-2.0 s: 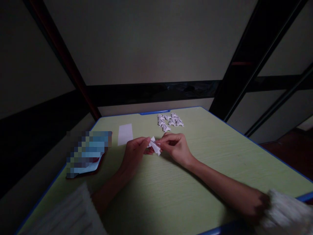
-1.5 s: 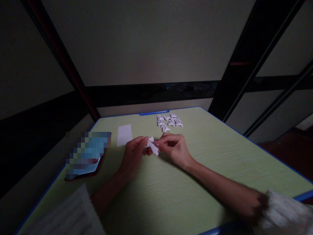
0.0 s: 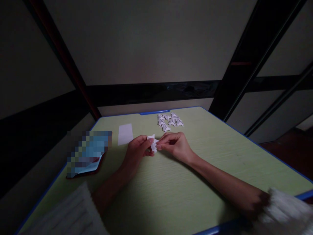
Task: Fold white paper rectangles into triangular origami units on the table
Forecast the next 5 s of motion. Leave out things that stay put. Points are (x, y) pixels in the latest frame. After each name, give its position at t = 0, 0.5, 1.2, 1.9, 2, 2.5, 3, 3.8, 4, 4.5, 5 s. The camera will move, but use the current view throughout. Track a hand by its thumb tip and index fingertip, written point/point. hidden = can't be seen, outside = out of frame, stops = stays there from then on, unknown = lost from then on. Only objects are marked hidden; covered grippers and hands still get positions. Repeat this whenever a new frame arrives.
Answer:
white folded origami unit: (153, 143) (151, 144) (159, 160) (156, 149) (154, 147) (154, 150) (155, 139) (177, 132) (176, 132) (176, 132) (174, 127)
left hand: (154, 140)/(155, 142) (154, 144)/(152, 149) (162, 157)/(163, 158) (158, 149)/(156, 153) (157, 147)/(155, 150) (155, 144)/(152, 154) (148, 138)/(149, 141) (151, 141)/(151, 144) (152, 141)/(152, 145) (153, 143)/(152, 146) (153, 144)/(153, 146)
right hand: (156, 148)/(157, 146) (154, 145)/(157, 138) (157, 150)/(163, 157) (158, 148)/(160, 148) (157, 151)/(162, 152) (157, 150)/(165, 156) (161, 141)/(164, 146) (186, 139)/(183, 136) (184, 145)/(181, 134) (180, 143)/(179, 138) (179, 143)/(182, 143)

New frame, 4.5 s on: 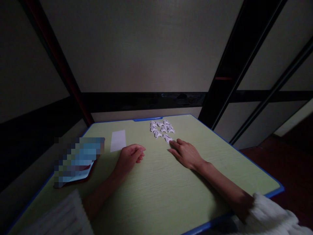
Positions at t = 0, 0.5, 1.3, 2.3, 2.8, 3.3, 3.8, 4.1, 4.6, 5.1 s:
white paper rectangle: hidden hidden hidden hidden hidden hidden hidden hidden (142, 154) (139, 147)
white paper rectangle: (118, 140) (118, 140) (118, 140) (118, 140) (118, 136) (136, 139) (134, 142) (135, 142) (132, 140) (130, 134)
left hand: (145, 150)/(144, 153) (146, 150)/(146, 153) (146, 151)/(146, 154) (124, 147)/(123, 148) (121, 145)/(123, 148) (137, 147)/(138, 149) (142, 147)/(137, 156) (142, 148)/(139, 156) (142, 151)/(140, 157) (131, 146)/(131, 151)
right hand: (170, 149)/(170, 145) (170, 149)/(173, 149) (167, 144)/(167, 137) (143, 156)/(144, 158) (142, 157)/(142, 160) (141, 151)/(140, 147) (142, 156)/(141, 155) (143, 156)/(142, 155) (141, 150)/(144, 145) (147, 145)/(147, 146)

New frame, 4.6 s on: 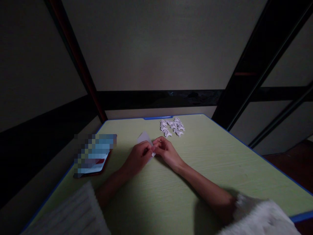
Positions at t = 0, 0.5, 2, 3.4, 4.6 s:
white paper rectangle: (153, 153) (150, 146) (136, 138) (152, 148) (154, 147)
white paper rectangle: (144, 138) (141, 132) (124, 143) stops
left hand: (153, 150)/(151, 156) (142, 144)/(141, 149) (131, 134)/(129, 135) (145, 139)/(150, 142) (152, 145)/(153, 149)
right hand: (152, 149)/(155, 144) (157, 144)/(157, 145) (155, 144)/(155, 141) (157, 142)/(160, 145) (159, 140)/(161, 145)

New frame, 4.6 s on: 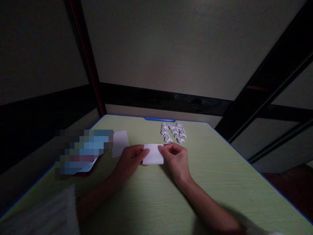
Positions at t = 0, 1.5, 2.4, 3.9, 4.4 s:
white paper rectangle: (153, 154) (154, 161) (156, 157) (150, 171) (152, 183)
left hand: (151, 151)/(152, 156) (152, 154)/(147, 166) (154, 158)/(150, 169) (155, 156)/(153, 160) (155, 164)/(147, 172)
right hand: (160, 147)/(161, 152) (153, 155)/(163, 140) (163, 145)/(165, 142) (157, 154)/(160, 150) (153, 161)/(157, 156)

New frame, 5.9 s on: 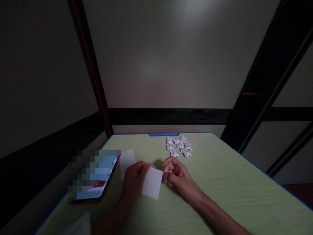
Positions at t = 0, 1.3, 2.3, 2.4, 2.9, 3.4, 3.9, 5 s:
white paper rectangle: (151, 182) (158, 168) (160, 166) (160, 166) (160, 166) (160, 166) (160, 167) (165, 176)
left hand: (149, 163)/(145, 175) (158, 164)/(157, 169) (160, 167)/(159, 161) (159, 167)/(160, 162) (158, 166)/(159, 162) (158, 166)/(159, 161) (159, 166)/(159, 162) (166, 176)/(166, 185)
right hand: (164, 175)/(166, 167) (161, 169)/(162, 171) (164, 163)/(165, 169) (164, 163)/(165, 169) (163, 164)/(165, 168) (165, 163)/(165, 168) (164, 163)/(166, 169) (162, 167)/(167, 173)

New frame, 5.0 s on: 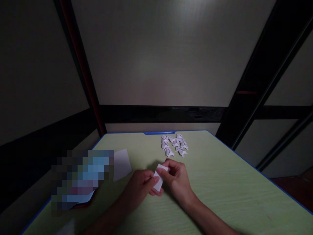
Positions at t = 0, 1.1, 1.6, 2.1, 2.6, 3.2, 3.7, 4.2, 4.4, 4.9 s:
white paper rectangle: (159, 178) (156, 175) (157, 176) (151, 167) (149, 176) (158, 185) (160, 168) (152, 187) (151, 181) (143, 168)
left hand: (161, 178)/(161, 186) (158, 173)/(162, 181) (159, 176)/(152, 195) (156, 167)/(148, 189) (153, 170)/(149, 178) (159, 174)/(151, 184) (153, 167)/(150, 183) (154, 171)/(148, 178) (152, 165)/(148, 172) (144, 162)/(139, 172)
right hand: (156, 168)/(162, 174) (157, 165)/(160, 175) (157, 165)/(161, 176) (155, 167)/(156, 180) (155, 171)/(159, 182) (162, 168)/(166, 178) (167, 158)/(167, 169) (151, 178)/(156, 187) (154, 175)/(159, 183) (161, 167)/(168, 177)

